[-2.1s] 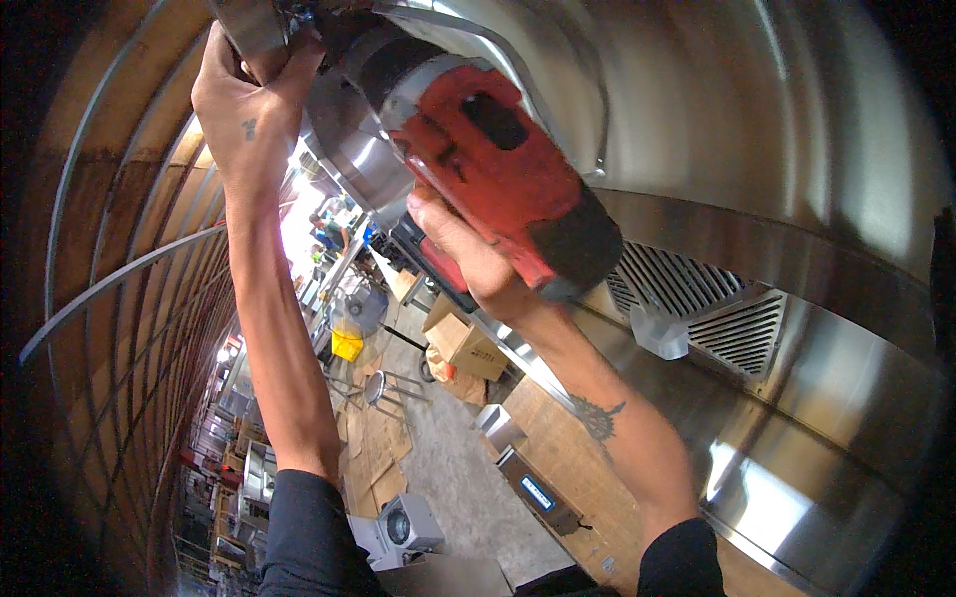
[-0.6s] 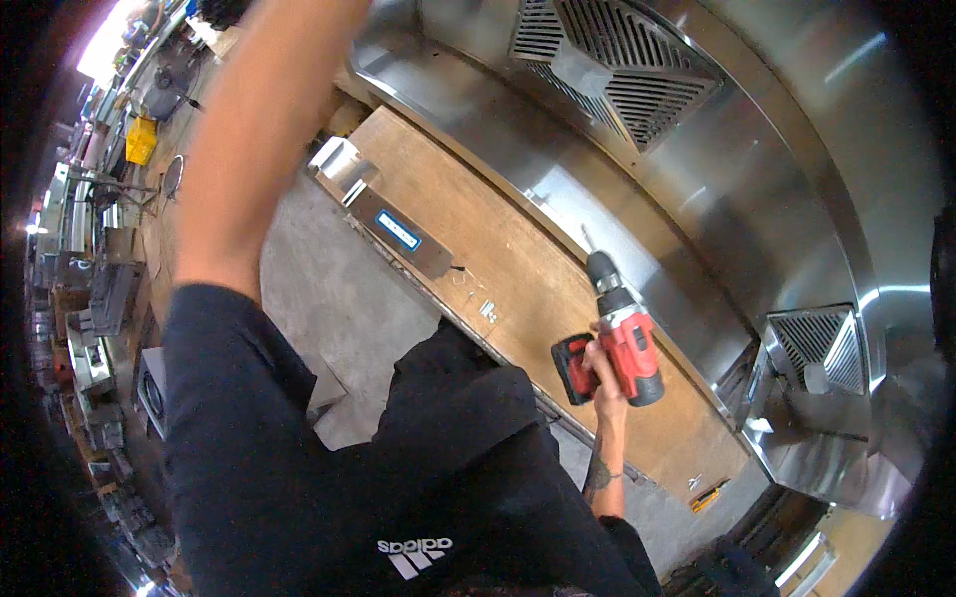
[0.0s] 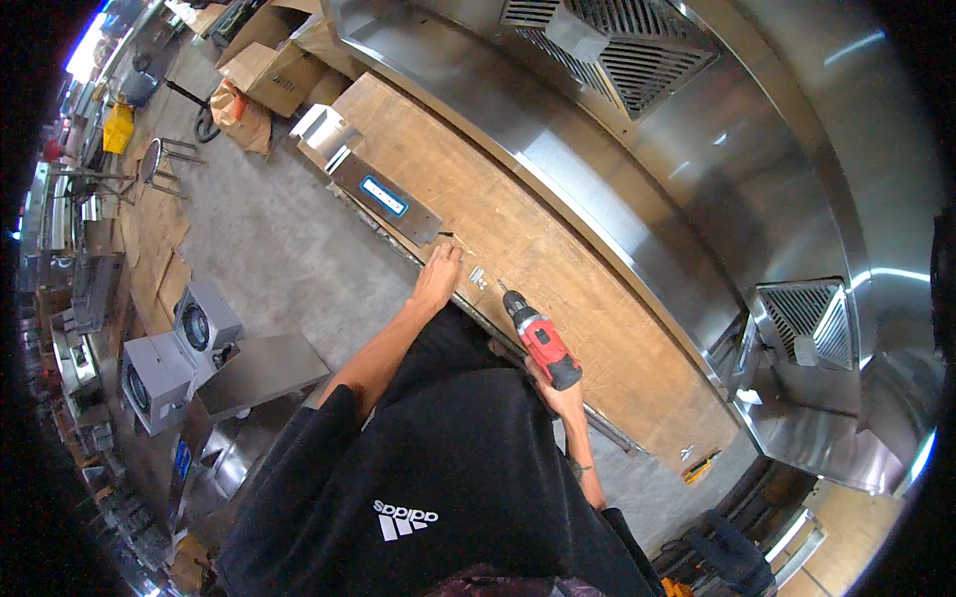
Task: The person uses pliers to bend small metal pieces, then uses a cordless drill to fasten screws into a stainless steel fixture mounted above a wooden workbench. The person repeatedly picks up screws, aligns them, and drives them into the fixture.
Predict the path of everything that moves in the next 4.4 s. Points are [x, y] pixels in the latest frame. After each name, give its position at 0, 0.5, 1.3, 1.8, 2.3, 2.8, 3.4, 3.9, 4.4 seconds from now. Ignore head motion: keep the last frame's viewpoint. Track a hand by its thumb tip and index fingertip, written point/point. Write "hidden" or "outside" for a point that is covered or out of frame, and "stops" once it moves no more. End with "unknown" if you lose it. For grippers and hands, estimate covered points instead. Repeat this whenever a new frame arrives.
red and black cordless drill: [544, 343] [533, 340] [540, 339] [535, 345] [540, 338] [532, 339] [533, 332] [539, 336] [531, 328]
small silver screw: hidden [480, 253] [489, 262] [487, 270] [495, 266] [486, 269] [485, 253] [483, 255] [466, 250]
small dark metal clip: [445, 234] [445, 234] [445, 234] [445, 234] [445, 234] [461, 247] [480, 248] [480, 255] [465, 250]
left hand: [458, 265]/[457, 252] [470, 249]/[474, 250] [477, 255]/[484, 256] [476, 260]/[484, 262] [449, 258]/[447, 245] [463, 255]/[460, 248] [480, 261]/[478, 237] [481, 269]/[481, 244] [464, 264]/[467, 239]
right hand: [528, 363]/[535, 348] [523, 357]/[530, 337] [521, 356]/[527, 344] [528, 358]/[532, 340] [526, 354]/[532, 345] [523, 359]/[529, 339] [521, 347]/[526, 336] [523, 355]/[529, 344] [512, 348]/[520, 334]

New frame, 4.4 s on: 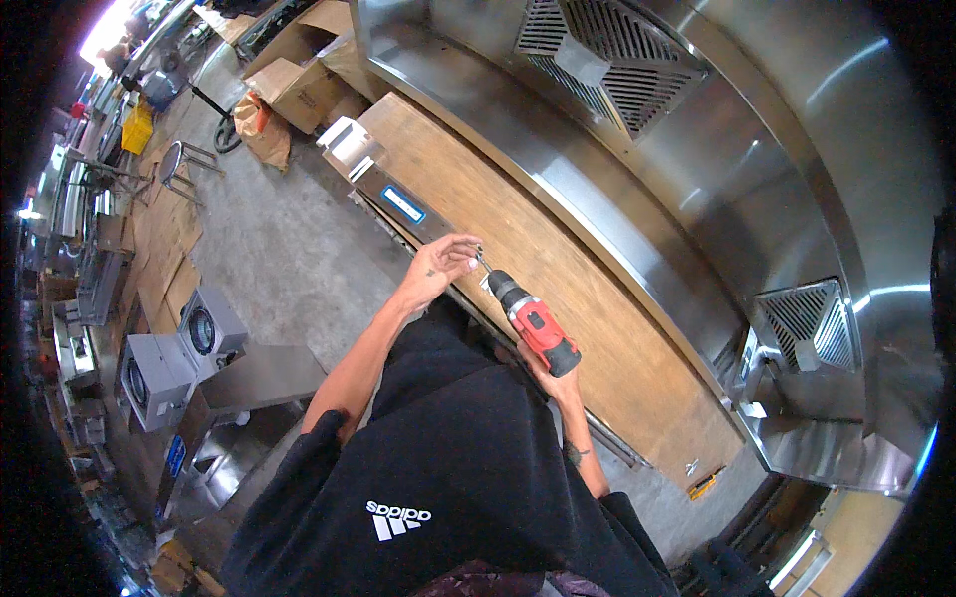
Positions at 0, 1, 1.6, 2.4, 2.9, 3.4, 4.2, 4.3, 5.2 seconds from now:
red and black cordless drill: [538, 328] [418, 138] outside outside outside outside outside stops
small silver screw: [478, 252] [372, 38] outside hidden hidden hidden hidden hidden hidden
small dark metal clip: [478, 249] [349, 25] outside hidden hidden hidden hidden hidden hidden
left hand: [476, 265]/[479, 242] [351, 40]/[369, 29] outside unknown
right hand: [519, 347]/[527, 334] [382, 150]/[392, 141] outside outside outside outside outside outside outside

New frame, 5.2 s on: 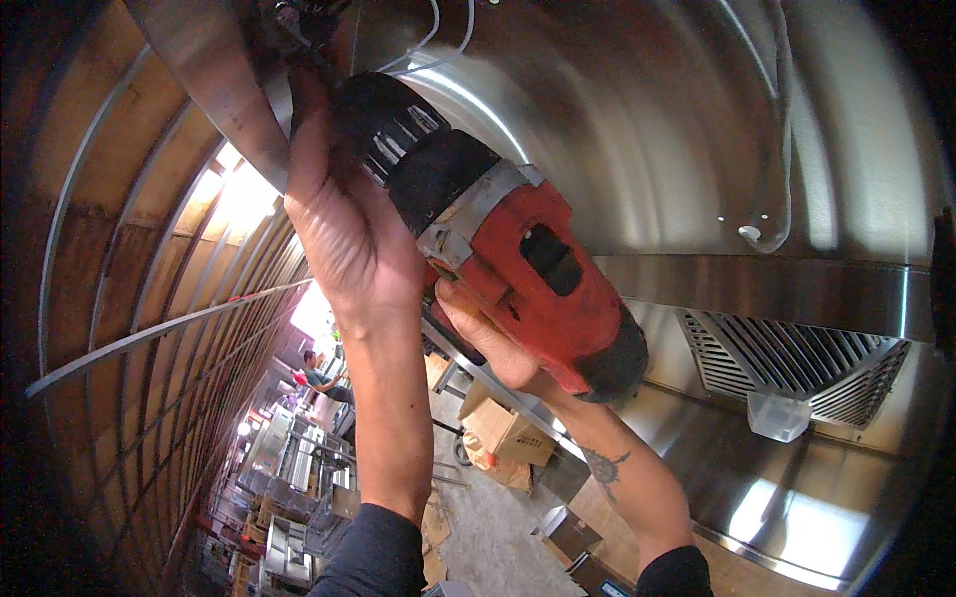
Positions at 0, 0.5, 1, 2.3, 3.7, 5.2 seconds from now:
red and black cordless drill: [500, 254] [508, 251] [514, 250] [522, 247] [528, 245] hidden
left hand: [317, 104]/[316, 63] [259, 157]/[198, 130] [308, 70]/[254, 56] [305, 76]/[262, 56] [310, 109]/[280, 72] unknown
right hand: [438, 307]/[435, 260] [449, 304]/[432, 277] [453, 312]/[440, 281] [468, 304]/[457, 280] [469, 303]/[471, 318] outside

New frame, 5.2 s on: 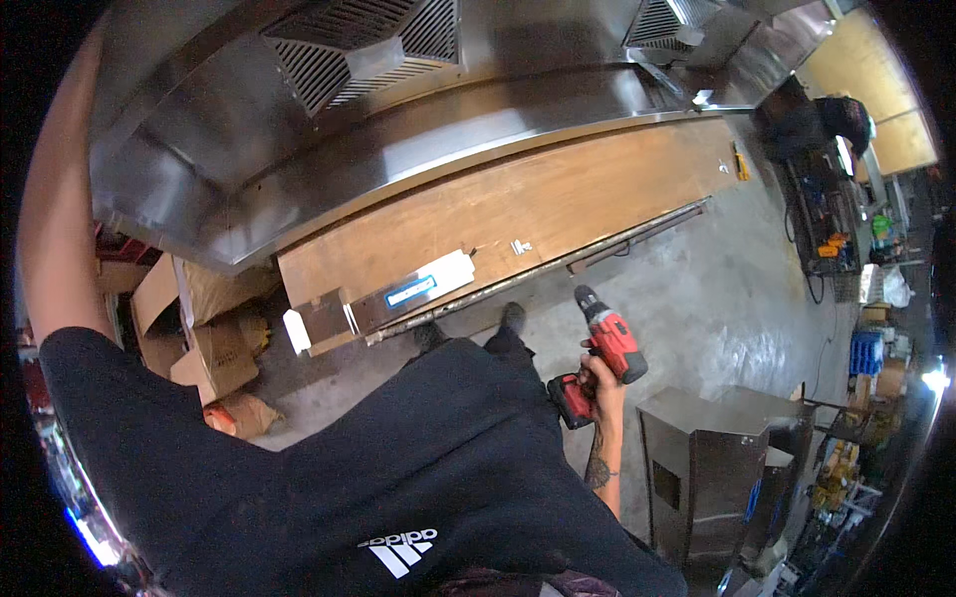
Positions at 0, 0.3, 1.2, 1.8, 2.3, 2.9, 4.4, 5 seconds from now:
red and black cordless drill: [606, 343] [654, 320] [774, 271] [807, 437] [786, 457] [782, 454] hidden hidden
right hand: [586, 359]/[585, 346] [623, 337]/[623, 325] [716, 302]/[721, 296] [763, 436]/[764, 459] [753, 452]/[752, 473] [749, 456]/[743, 475] [695, 275]/[696, 276] [718, 160]/[728, 157]

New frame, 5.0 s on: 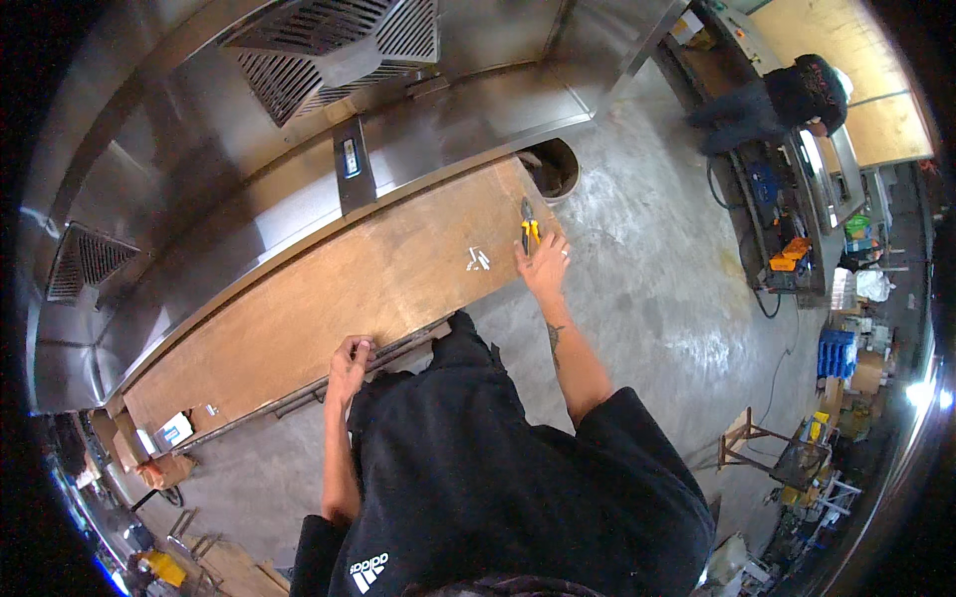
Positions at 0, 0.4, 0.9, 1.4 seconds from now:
yellow-handled pliers: [529, 227] [543, 234] [536, 245] [536, 245]
left hand: [365, 341]/[370, 341] [362, 284]/[364, 287] [357, 270]/[358, 272] [481, 318]/[478, 311]
right hand: [523, 245]/[549, 233] [520, 247]/[548, 246] [557, 254]/[569, 263] [550, 479]/[541, 481]

